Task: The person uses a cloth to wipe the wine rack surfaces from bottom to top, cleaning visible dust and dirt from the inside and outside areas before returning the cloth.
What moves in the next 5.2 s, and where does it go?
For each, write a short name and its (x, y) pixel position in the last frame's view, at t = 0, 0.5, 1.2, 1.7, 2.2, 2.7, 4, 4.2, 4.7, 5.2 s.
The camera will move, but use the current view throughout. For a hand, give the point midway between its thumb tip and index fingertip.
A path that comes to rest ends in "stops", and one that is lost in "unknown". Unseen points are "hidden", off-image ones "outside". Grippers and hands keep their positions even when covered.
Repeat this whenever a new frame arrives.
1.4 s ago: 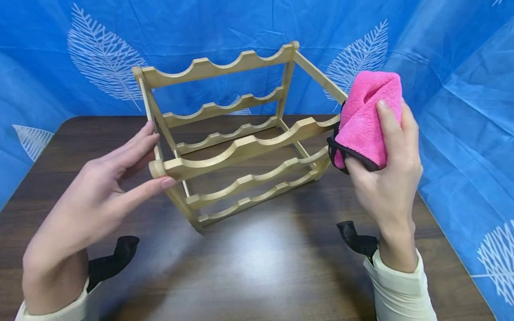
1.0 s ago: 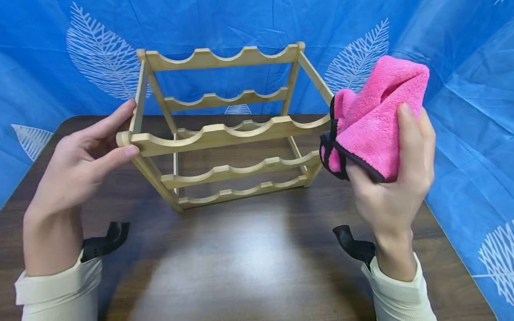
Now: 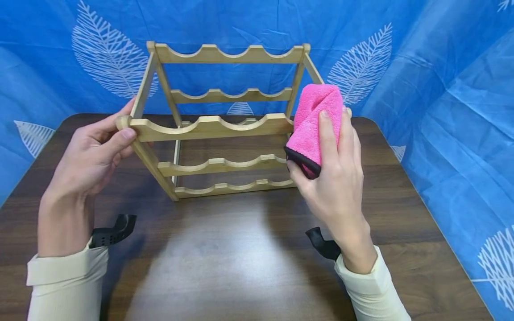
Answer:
pink cloth with black trim: (316, 130) (301, 131) (252, 136) (247, 137) (246, 143) (245, 127) (185, 137) (193, 139) (227, 144) (283, 121)
right hand: (307, 138) (296, 140) (246, 149) (237, 150) (237, 160) (232, 141) (168, 160) (175, 161) (223, 172) (252, 132)

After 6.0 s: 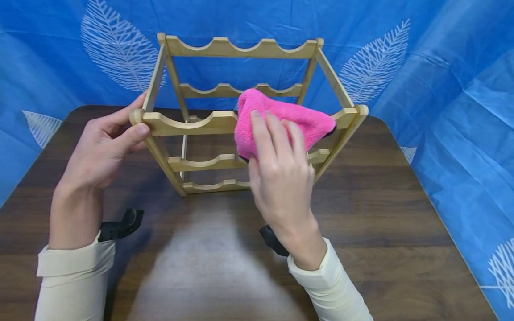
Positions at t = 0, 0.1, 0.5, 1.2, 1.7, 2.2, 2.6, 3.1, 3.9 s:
pink cloth with black trim: (275, 127) (264, 132) (231, 152) (258, 140) (301, 131) (206, 162) (209, 160) (227, 159) (252, 157)
right hand: (256, 130) (246, 135) (220, 161) (249, 138) (297, 127) (197, 176) (196, 169) (212, 166) (241, 164)

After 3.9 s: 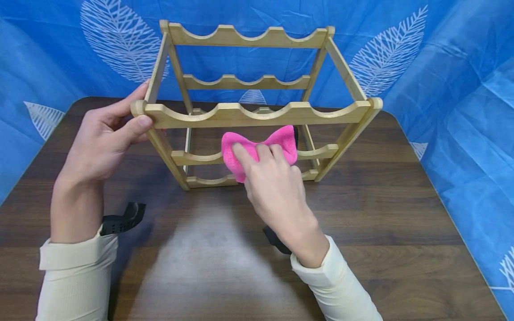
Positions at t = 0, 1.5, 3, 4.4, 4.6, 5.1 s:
pink cloth with black trim: (258, 152) (299, 153) (306, 149) (242, 166) (256, 164) (295, 159)
right hand: (246, 159) (286, 157) (293, 149) (244, 172) (259, 170) (299, 167)

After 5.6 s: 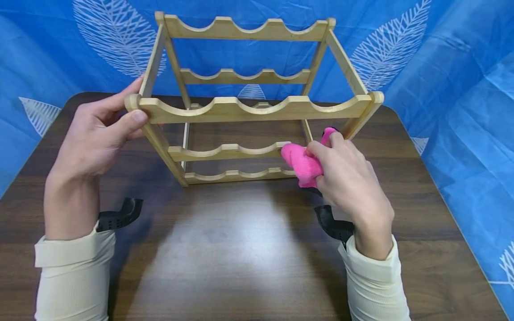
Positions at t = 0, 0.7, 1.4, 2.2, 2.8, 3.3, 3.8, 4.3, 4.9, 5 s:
pink cloth with black trim: (308, 160) (278, 161) (225, 170) (232, 162) (264, 157) (291, 143) (307, 122) (296, 125) (243, 133) (228, 142)
right hand: (313, 168) (276, 165) (220, 178) (226, 172) (260, 166) (296, 137) (321, 122) (301, 122) (235, 145) (225, 152)

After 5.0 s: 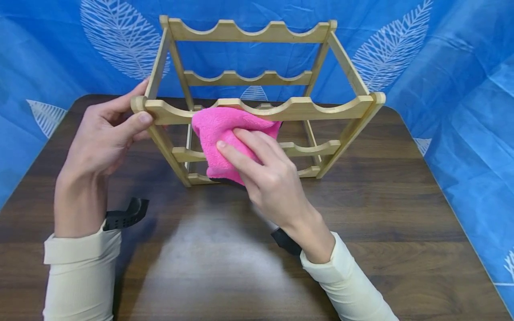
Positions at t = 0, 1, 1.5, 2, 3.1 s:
pink cloth with black trim: (231, 143) (326, 122) (359, 123) (456, 106) hidden
right hand: (228, 153) (339, 115) (387, 104) (469, 95) unknown

